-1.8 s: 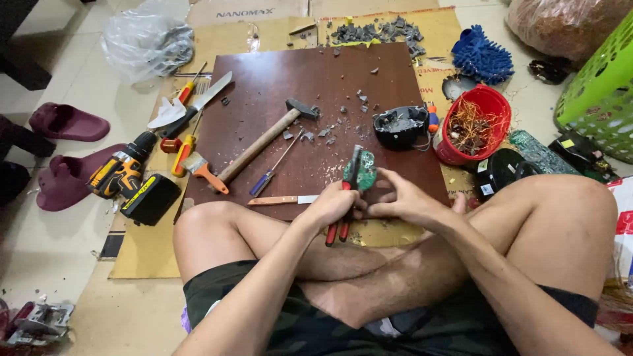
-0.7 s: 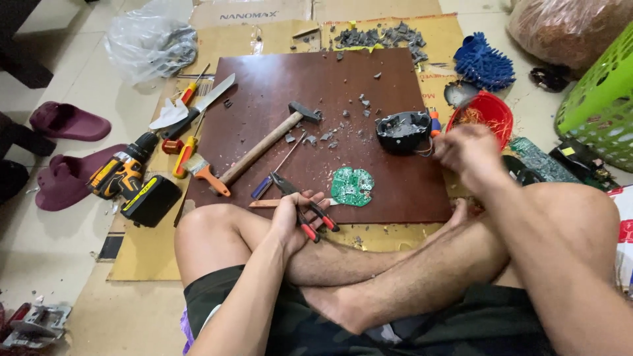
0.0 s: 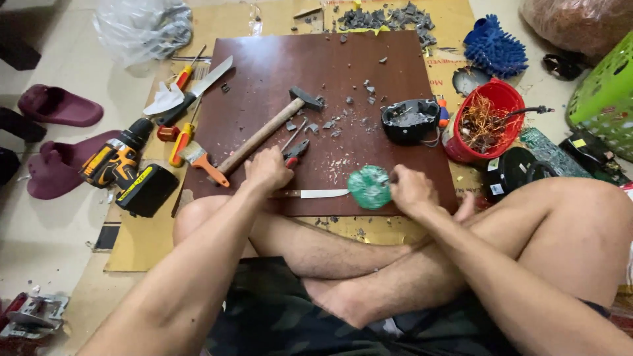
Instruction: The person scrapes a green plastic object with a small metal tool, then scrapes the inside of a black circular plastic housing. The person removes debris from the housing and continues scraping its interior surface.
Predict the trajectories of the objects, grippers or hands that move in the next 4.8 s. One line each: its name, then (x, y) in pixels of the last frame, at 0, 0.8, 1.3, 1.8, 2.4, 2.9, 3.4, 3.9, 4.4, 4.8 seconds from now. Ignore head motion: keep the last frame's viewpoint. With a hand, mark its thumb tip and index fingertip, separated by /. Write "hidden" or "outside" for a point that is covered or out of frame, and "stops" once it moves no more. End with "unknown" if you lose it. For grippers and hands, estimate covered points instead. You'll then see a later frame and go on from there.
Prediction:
round green circuit board: (370, 187) (383, 193) stops
small wooden-handled knife: (303, 194) (350, 181) (396, 182) (399, 179) (403, 176) (344, 226) (413, 201) (412, 204) (339, 228) (403, 205)
left hand: (286, 173)/(277, 159) (338, 184)/(332, 189) (365, 194)/(358, 214) (367, 181)/(354, 185) (371, 193)/(362, 198) (367, 199)/(350, 206) (376, 207)/(369, 217) (376, 200)/(366, 209) (371, 197)/(363, 204) (383, 204)/(362, 213)
right hand: (391, 189)/(390, 182) (393, 212)/(396, 179) stops

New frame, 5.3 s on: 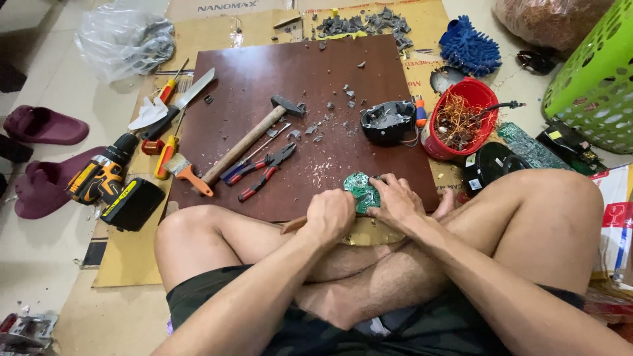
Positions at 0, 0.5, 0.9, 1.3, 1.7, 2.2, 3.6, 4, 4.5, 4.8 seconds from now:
small wooden-handled knife: (296, 224) (261, 239) (340, 202) (342, 200) (341, 201) (271, 239) (251, 220) (263, 212) (278, 210) (272, 213)
left hand: (342, 205)/(339, 213) (324, 208)/(311, 217) (340, 205)/(324, 213) (343, 210)/(333, 217) (343, 205)/(328, 215) (333, 201)/(319, 211) (298, 192)/(302, 189) (311, 201)/(318, 198) (323, 192)/(326, 196) (320, 197)/(322, 200)
right hand: (370, 209)/(371, 181) (368, 210)/(370, 180) (368, 209)/(370, 180) (368, 209)/(371, 180) (368, 208)/(370, 180) (367, 209)/(370, 180) (369, 196)/(363, 187) (365, 192)/(386, 167) (355, 206)/(370, 174) (356, 205)/(371, 175)

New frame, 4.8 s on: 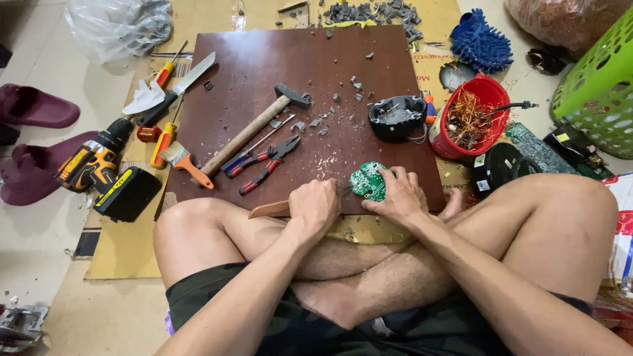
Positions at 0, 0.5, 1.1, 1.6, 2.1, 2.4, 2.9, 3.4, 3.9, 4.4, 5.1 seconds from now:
round green circuit board: (370, 182) (370, 182) (373, 183) (371, 182) (371, 182) (370, 182) (371, 184) (370, 184) (371, 177) (378, 178) (484, 106)
small wooden-handled knife: (280, 208) (288, 199) (289, 214) (295, 221) (299, 215) (298, 223) (303, 211) (293, 217) (267, 227) (267, 234) (269, 232)
left hand: (330, 193)/(331, 196) (336, 188)/(332, 193) (341, 202)/(341, 206) (353, 206)/(343, 207) (353, 205)/(343, 204) (353, 208)/(345, 213) (350, 204)/(347, 209) (348, 201)/(343, 204) (323, 197)/(320, 198) (324, 222)/(317, 218) (327, 221)/(322, 219)
right hand: (365, 203)/(381, 172) (366, 204)/(381, 171) (366, 205)/(383, 171) (370, 207)/(382, 171) (372, 208)/(382, 171) (371, 208)/(382, 172) (371, 208)/(382, 171) (368, 210)/(381, 172) (380, 182)/(380, 184) (403, 165)/(401, 169) (406, 115)/(413, 134)

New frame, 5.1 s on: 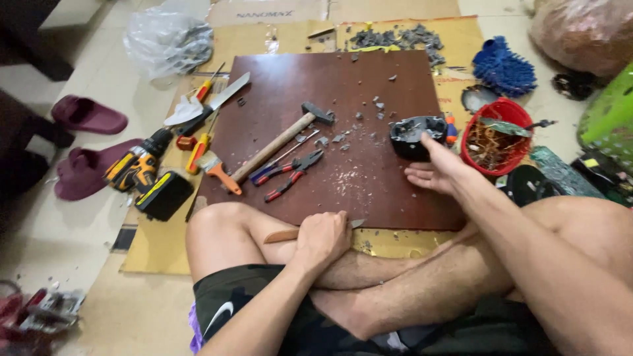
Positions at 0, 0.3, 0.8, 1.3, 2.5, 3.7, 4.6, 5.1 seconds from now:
small wooden-handled knife: (291, 234) (289, 220) (287, 197) (285, 177) stops
black circular housing: (417, 137) (410, 131) (389, 189) (387, 186) (385, 194) (389, 204) (388, 198) (391, 198)
blue-handled screwdriver: (282, 157) (282, 157) (282, 157) (288, 148) (374, 207) (375, 215) (377, 224) (377, 219)
left hand: (345, 228)/(340, 227) (309, 196)/(298, 192) (279, 153)/(273, 159) (269, 153)/(260, 151) (362, 235)/(358, 217) (369, 244)/(363, 225) (368, 251)/(363, 256) (366, 240)/(372, 224)
right hand: (425, 131)/(431, 150) (419, 148)/(427, 147) (413, 185)/(418, 187) (408, 166)/(409, 165) (401, 168)/(399, 173) (410, 172)/(407, 181) stops

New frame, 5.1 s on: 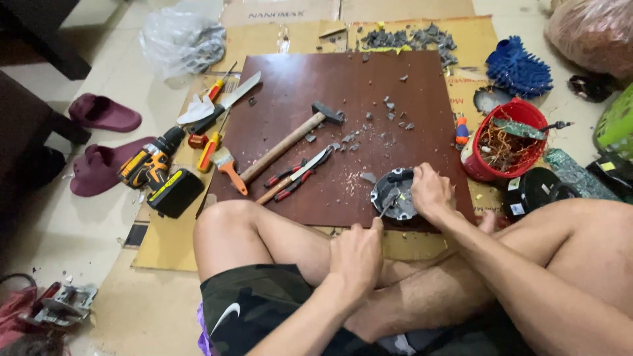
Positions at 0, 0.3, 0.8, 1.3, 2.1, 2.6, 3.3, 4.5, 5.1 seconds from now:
black circular housing: (398, 196) (397, 190) (397, 195) (394, 194) (400, 190) (396, 190) (398, 200) (408, 204) (407, 205)
blue-handled screwdriver: (381, 215) (390, 202) hidden hidden (375, 208) (370, 204) (368, 208) (368, 214) (369, 204)
left hand: (371, 237)/(377, 221) (386, 219)/(388, 213) (365, 227)/(365, 228) (353, 223)/(362, 229) (363, 225)/(372, 218) (366, 223)/(372, 213) (359, 219)/(366, 211) (348, 229)/(363, 222) (354, 219)/(366, 210)
right hand: (417, 167)/(414, 175) (423, 166)/(419, 175) (416, 168)/(413, 178) (409, 167)/(407, 177) (417, 162)/(416, 172) (416, 164)/(414, 173) (383, 205)/(393, 183) (417, 177)/(416, 176) (409, 170)/(405, 176)

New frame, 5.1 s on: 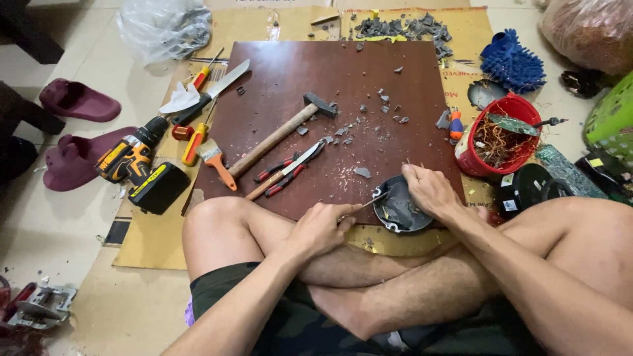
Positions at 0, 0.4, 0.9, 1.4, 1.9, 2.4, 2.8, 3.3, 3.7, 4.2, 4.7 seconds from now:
black circular housing: (403, 205) (400, 210) (406, 214) (410, 223) (408, 230) (409, 230) (401, 212) (394, 179) (410, 205) (396, 198) (398, 190)
blue-handled screwdriver: (365, 205) (365, 209) (367, 215) (371, 220) (374, 223) (376, 225) (375, 224) (372, 201) (369, 217) (358, 214) (358, 206)
flat gray debris chunk: hidden hidden hidden hidden hidden (449, 146) (444, 171) (444, 171) (444, 171) (444, 171) hidden
left hand: (351, 220)/(362, 210) (348, 225)/(359, 213) (349, 230)/(360, 222) (353, 234)/(364, 226) (354, 234)/(366, 227) (356, 238)/(367, 229) (357, 240)/(368, 231) (364, 233)/(371, 213) (355, 234)/(367, 224) (340, 231)/(357, 224) (339, 222)/(354, 218)
right hand: (405, 170)/(400, 175) (401, 198)/(394, 179) (407, 200)/(404, 190) (409, 209)/(402, 200) (413, 219)/(415, 210) (424, 191)/(445, 181) (428, 190)/(424, 189) (419, 160)/(415, 154) (417, 172)/(427, 165) (413, 168)/(408, 174) (400, 155)/(401, 160)

